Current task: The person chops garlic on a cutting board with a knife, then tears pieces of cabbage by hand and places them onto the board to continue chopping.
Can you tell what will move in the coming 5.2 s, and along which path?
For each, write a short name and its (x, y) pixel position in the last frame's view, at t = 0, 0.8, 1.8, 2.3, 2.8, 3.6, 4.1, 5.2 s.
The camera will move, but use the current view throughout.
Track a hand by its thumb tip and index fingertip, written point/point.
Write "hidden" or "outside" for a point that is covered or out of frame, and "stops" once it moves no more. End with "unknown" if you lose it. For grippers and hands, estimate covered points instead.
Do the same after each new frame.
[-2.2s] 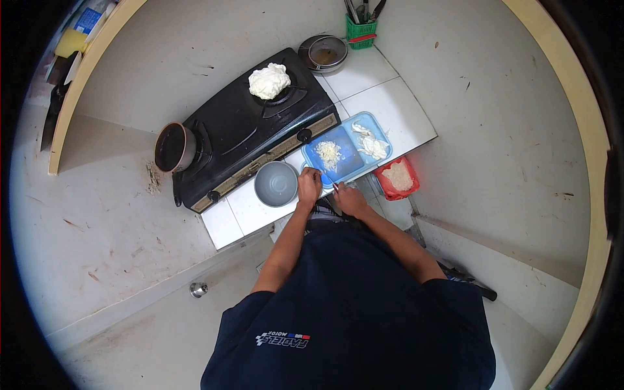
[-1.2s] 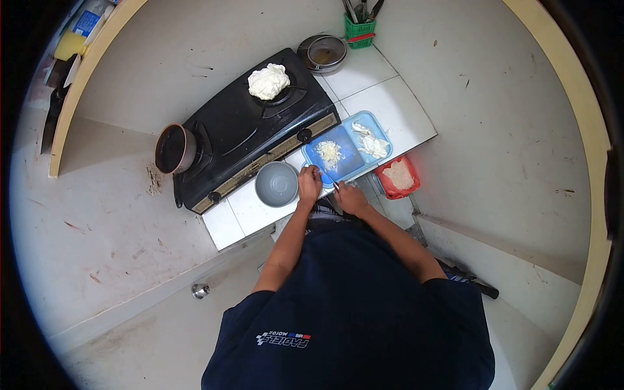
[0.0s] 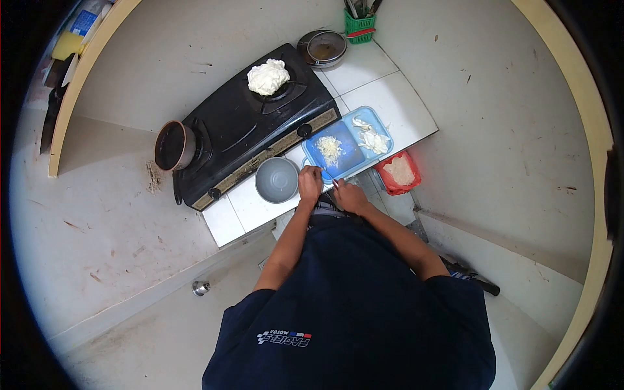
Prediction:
kitchen knife with dark red handle: (333, 180) (332, 175) (335, 152) (344, 160) (358, 170) (373, 191) (364, 174) (349, 147)
piece of white cabbage leaf: hidden hidden hidden hidden hidden (359, 132) (352, 140) (319, 151)
left hand: (317, 171)/(319, 169) (320, 171)/(319, 167) (329, 169)/(327, 151) (327, 175)/(340, 154) (322, 156)/(329, 136) (365, 138)/(367, 134) (351, 140)/(352, 129) (316, 155)/(311, 145)
right hand: (335, 191)/(342, 186) (336, 185)/(343, 181) (343, 164)/(349, 157) (353, 173)/(359, 167) (361, 189)/(370, 187) (366, 207)/(371, 213) (361, 192)/(367, 199) (352, 163)/(357, 153)

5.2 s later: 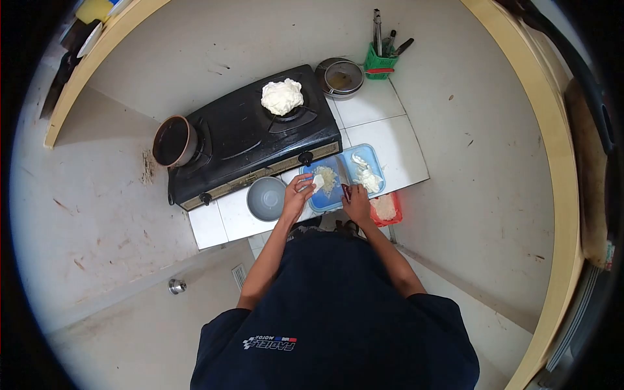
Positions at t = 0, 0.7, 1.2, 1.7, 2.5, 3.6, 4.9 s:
left hand: (314, 186)/(310, 175) (325, 191)/(324, 184) (316, 188)/(315, 182) (306, 185)/(307, 181) (307, 181)/(308, 175) (318, 192)/(316, 187) (326, 191)/(321, 183)
right hand: (345, 198)/(351, 189) (331, 187)/(328, 180) (321, 186)/(322, 180) (316, 188)/(314, 179) (316, 183)/(314, 174) (326, 190)/(327, 189) (332, 191)/(331, 185)

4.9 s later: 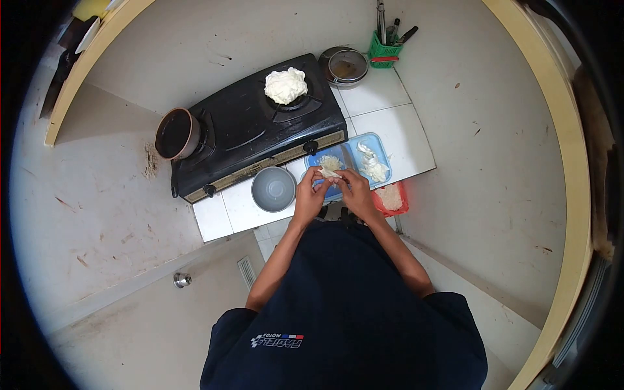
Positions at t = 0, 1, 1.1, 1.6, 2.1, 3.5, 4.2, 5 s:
kitchen knife with dark red handle: (349, 163) (349, 163) (349, 163) (349, 163) (349, 163) (349, 163) (349, 163) (361, 181)
piece of white cabbage leaf: (330, 175) (329, 176) (332, 175) (334, 172) (338, 172) (333, 174) (325, 181) (321, 185)
left hand: (333, 180)/(327, 172) (323, 172)/(321, 167) (325, 173)/(324, 168) (334, 176)/(334, 170) (335, 175)/(336, 171) (334, 179)/(334, 173) (325, 184)/(325, 180) (320, 187)/(322, 183)
right hand: (338, 179)/(337, 173) (334, 180)/(331, 174) (334, 179)/(331, 173) (339, 176)/(337, 172) (341, 177)/(341, 168) (341, 178)/(342, 172) (351, 181)/(352, 176) (361, 196)/(367, 180)

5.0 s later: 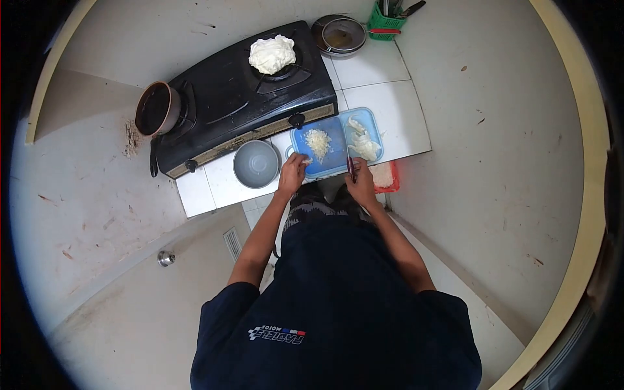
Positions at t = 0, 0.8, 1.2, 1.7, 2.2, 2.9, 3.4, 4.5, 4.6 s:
kitchen knife with dark red handle: (349, 160) (313, 171) (313, 172) (316, 171) (311, 169) (308, 167) (311, 167) (306, 167) (306, 167)
right hand: (349, 175)/(355, 159) (328, 184)/(336, 181) (326, 183)/(333, 180) (328, 185)/(335, 181) (321, 179)/(329, 175) (319, 180)/(328, 176) (322, 179)/(331, 177) (314, 176)/(322, 173) (314, 176)/(323, 173)

